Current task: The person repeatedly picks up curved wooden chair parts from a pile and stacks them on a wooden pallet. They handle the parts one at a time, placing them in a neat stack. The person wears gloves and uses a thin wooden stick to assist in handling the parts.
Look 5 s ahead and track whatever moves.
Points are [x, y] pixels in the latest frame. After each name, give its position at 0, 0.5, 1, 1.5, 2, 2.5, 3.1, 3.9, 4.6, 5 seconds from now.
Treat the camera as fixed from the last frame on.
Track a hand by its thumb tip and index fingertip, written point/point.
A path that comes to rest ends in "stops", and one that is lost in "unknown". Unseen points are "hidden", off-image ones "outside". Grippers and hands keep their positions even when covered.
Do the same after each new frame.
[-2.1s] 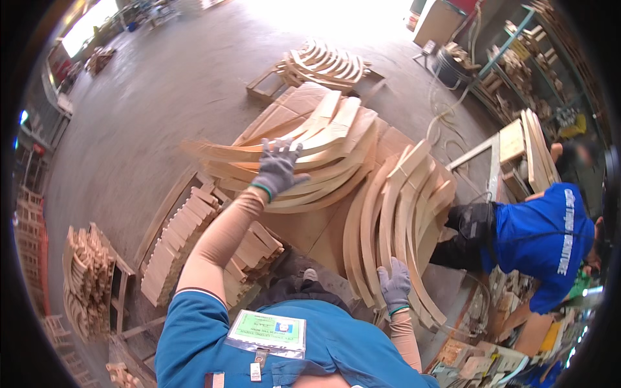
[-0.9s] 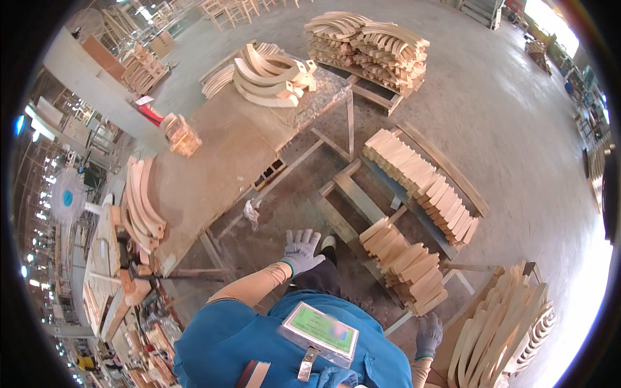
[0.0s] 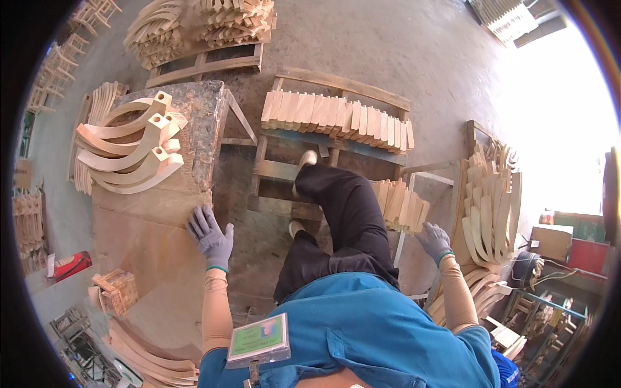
thin wooden stick with hooked tip: hidden hidden hidden [481, 216] [481, 216] [481, 216] [481, 216] [496, 222] [511, 168] [519, 176]
curved wooden chair part: [487, 213] [487, 213] [487, 213] [487, 213] [487, 213] [487, 213] [487, 213] [487, 213] [485, 244] [512, 263]
left hand: [229, 225]/[205, 205] [295, 120]/[275, 91] [299, 42]/[289, 24] outside [432, 10]/[435, 6] [478, 48]/[478, 45] [514, 99]/[513, 98] [537, 199]/[538, 205] [498, 241]/[495, 250] [520, 260]/[518, 263]
right hand: [417, 235]/[425, 225] [427, 156]/[434, 152] [487, 119]/[491, 119] [517, 140]/[522, 155] [492, 124]/[493, 141] [527, 162]/[524, 163] [503, 187]/[495, 201] [508, 198]/[508, 203] [527, 175]/[522, 179] [539, 181]/[534, 185]

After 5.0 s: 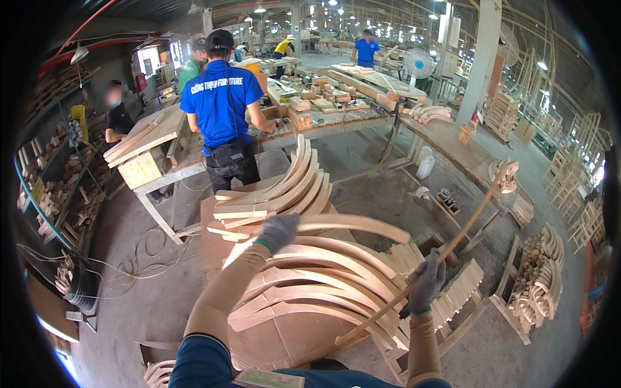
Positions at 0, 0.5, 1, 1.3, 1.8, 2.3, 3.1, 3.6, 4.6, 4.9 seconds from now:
thin wooden stick with hooked tip: [427, 272] [332, 216] [235, 209] [226, 220] [228, 231] [227, 215] [189, 213] [206, 191] [185, 211] [184, 214]
curved wooden chair part: [301, 223] [133, 270] [102, 312] [104, 316] [106, 315] [110, 321] [118, 311] [115, 317] [128, 327] [126, 332]
left hand: [293, 226]/[294, 222] [149, 247]/[142, 238] [87, 273]/[92, 276] [87, 274]/[93, 277] [87, 267]/[94, 275] [93, 270]/[97, 276] [115, 272]/[118, 271] [113, 280]/[114, 277] [121, 290]/[123, 288] [119, 293]/[121, 291]
right hand: [437, 255]/[430, 254] [313, 220]/[308, 213] [178, 165]/[176, 166] [151, 176]/[153, 168] [152, 182]/[151, 175] [174, 189]/[173, 192] [147, 238]/[139, 219] [157, 241]/[166, 226] [147, 255]/[135, 228] [154, 263]/[140, 234]

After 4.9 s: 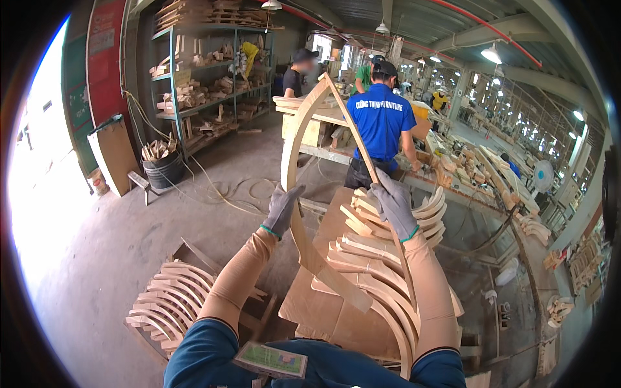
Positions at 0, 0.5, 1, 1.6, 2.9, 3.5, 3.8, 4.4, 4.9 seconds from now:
thin wooden stick with hooked tip: [376, 181] [374, 216] [356, 214] [345, 211] [260, 284] [258, 272] [265, 273] [269, 278] [269, 277]
curved wooden chair part: [293, 209] [282, 206] [284, 209] [281, 210] [162, 354] [163, 319] [181, 309] [189, 320] [198, 322]
left hand: [304, 186]/[298, 187] [293, 179]/[291, 189] [296, 176]/[291, 186] [288, 181]/[286, 192] [145, 345]/[151, 352] [160, 305]/[159, 308] [190, 306]/[189, 304] [179, 319]/[184, 322] [190, 318]/[197, 321]
right hand: [375, 187]/[374, 166] [367, 205]/[363, 193] [346, 204]/[344, 198] [339, 209]/[339, 195] [262, 286]/[261, 281] [261, 276]/[263, 273] [269, 275]/[270, 273] [272, 279]/[273, 277] [275, 281]/[277, 279]

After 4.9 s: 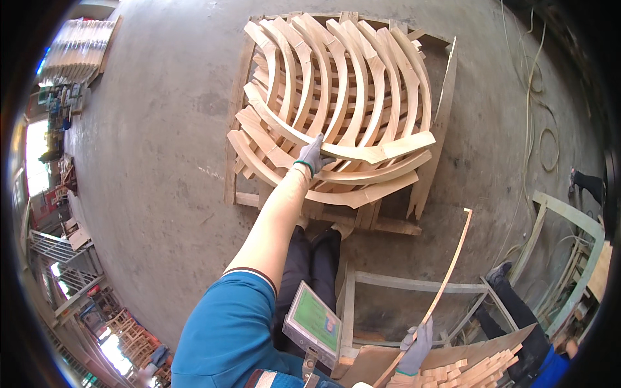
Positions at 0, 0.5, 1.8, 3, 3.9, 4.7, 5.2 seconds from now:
thin wooden stick with hooked tip: [436, 301] [429, 315] outside outside hidden hidden hidden
curved wooden chair part: [325, 148] [327, 149] [358, 223] stops
left hand: [322, 133]/[327, 141] [332, 160]/[329, 144] outside/[468, 387] outside unknown
right hand: [424, 326]/[430, 315] [414, 337]/[422, 325] outside outside unknown

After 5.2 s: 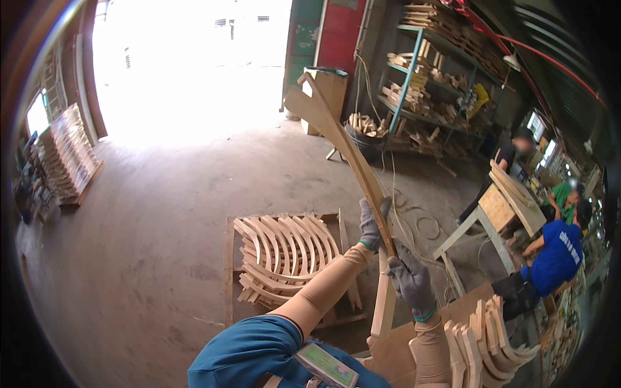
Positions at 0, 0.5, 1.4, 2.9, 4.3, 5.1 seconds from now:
thin wooden stick with hooked tip: [382, 228] [383, 229] [373, 254] [387, 277] [376, 283] [430, 349]
curved wooden chair part: [374, 199] [374, 196] [387, 218] [292, 249] [301, 271] [301, 271]
left hand: [393, 200]/[384, 203] [391, 202]/[378, 204] [389, 188]/[372, 189] [301, 247]/[298, 247] [300, 288]/[300, 281] [312, 303]/[310, 303]
right hand: [396, 261]/[396, 242] [393, 262]/[394, 243] [364, 254]/[366, 236] [385, 286]/[385, 284] [376, 290]/[378, 289] [421, 360]/[426, 358]

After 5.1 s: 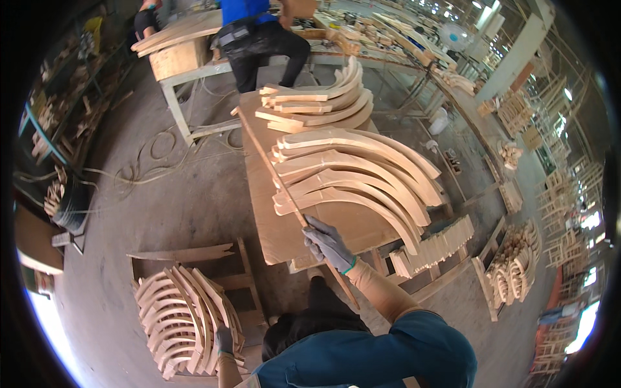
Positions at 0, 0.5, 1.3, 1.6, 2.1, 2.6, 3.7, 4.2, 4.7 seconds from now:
thin wooden stick with hooked tip: [296, 213] [434, 150] [460, 145] [426, 126] [270, 178] [153, 269] [204, 254] [211, 279] [215, 265]
curved wooden chair part: [359, 165] [359, 165] [364, 150] [304, 128] [216, 183] [175, 218] [161, 193] [179, 209] [160, 279]
left hand: [229, 323]/[230, 324] [351, 170]/[347, 166] [375, 138]/[371, 137] [312, 105]/[298, 110] [212, 171]/[203, 183] [183, 216]/[174, 225] [144, 206]/[155, 202] [171, 219]/[175, 222] [135, 263]/[137, 273]
right hand: [310, 230]/[306, 217] [419, 174]/[421, 164] [457, 151]/[452, 145] [426, 125]/[418, 118] [288, 196]/[270, 171] [168, 282]/[144, 255] [144, 268]/[129, 238] [153, 287]/[137, 268] [124, 249]/[115, 254]

